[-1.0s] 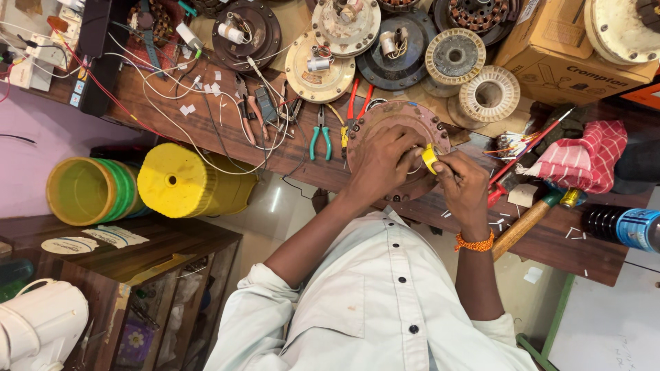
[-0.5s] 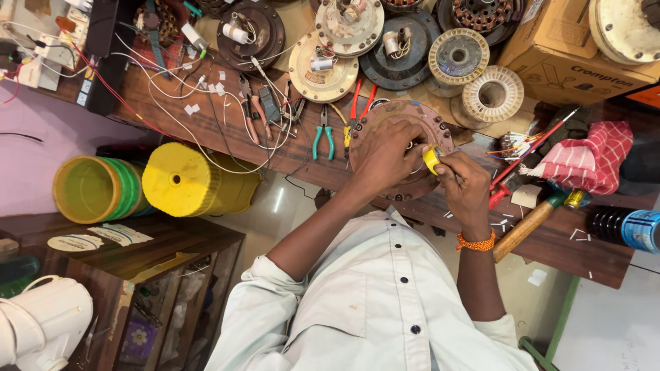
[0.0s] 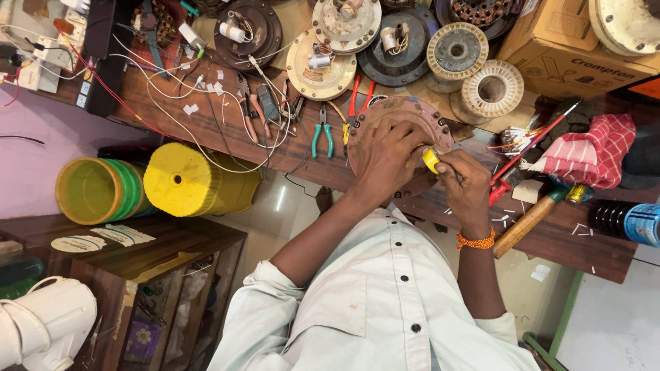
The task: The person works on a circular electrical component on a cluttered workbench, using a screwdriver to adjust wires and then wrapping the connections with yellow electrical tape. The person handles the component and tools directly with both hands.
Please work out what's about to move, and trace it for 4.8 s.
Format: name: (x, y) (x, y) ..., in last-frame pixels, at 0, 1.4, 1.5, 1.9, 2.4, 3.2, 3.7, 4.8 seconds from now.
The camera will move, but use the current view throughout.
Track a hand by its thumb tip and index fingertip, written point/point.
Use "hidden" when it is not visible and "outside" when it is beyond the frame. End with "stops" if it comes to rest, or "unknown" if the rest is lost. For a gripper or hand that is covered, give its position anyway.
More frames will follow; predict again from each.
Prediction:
yellow electrical tape roll: (431, 161) (438, 137) (436, 139) (431, 149) (434, 163) (437, 153) (440, 156) (434, 157)
left hand: (423, 152)/(427, 142) (420, 167)/(419, 146) (423, 164)/(420, 145) (422, 149)/(417, 142) (419, 161)/(421, 142) (424, 149)/(425, 143) (421, 161)/(424, 141) (411, 159)/(425, 143)
right hand: (434, 161)/(438, 158) (442, 152)/(442, 136) (438, 156)/(440, 143) (424, 161)/(435, 156) (424, 187)/(421, 156) (427, 161)/(437, 154) (448, 158)/(447, 151) (442, 162)/(426, 143)

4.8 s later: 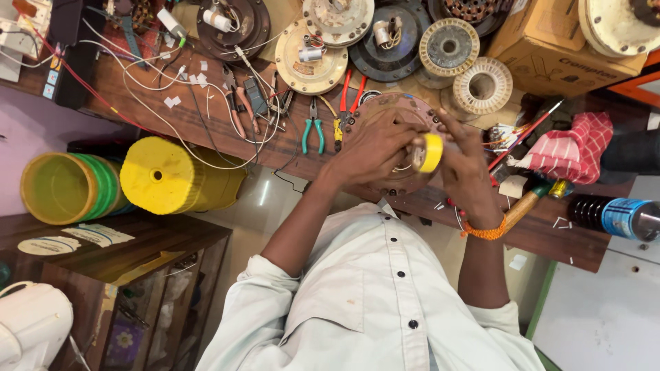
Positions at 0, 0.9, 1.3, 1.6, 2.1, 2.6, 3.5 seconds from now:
yellow electrical tape roll: (429, 153) (432, 132) (435, 152) (434, 152) (441, 126) (438, 148) (418, 150)
left hand: (406, 154)/(420, 138) (421, 141)/(422, 121) (422, 147)/(424, 135) (421, 152)/(423, 131) (422, 154)/(421, 126) (424, 156)/(430, 133) (396, 149)/(404, 141)
right hand: (436, 157)/(422, 139) (430, 143)/(439, 135) (435, 155)/(439, 158) (429, 176)/(432, 153) (442, 148)/(448, 132) (428, 163)/(442, 153) (474, 221)/(463, 214)

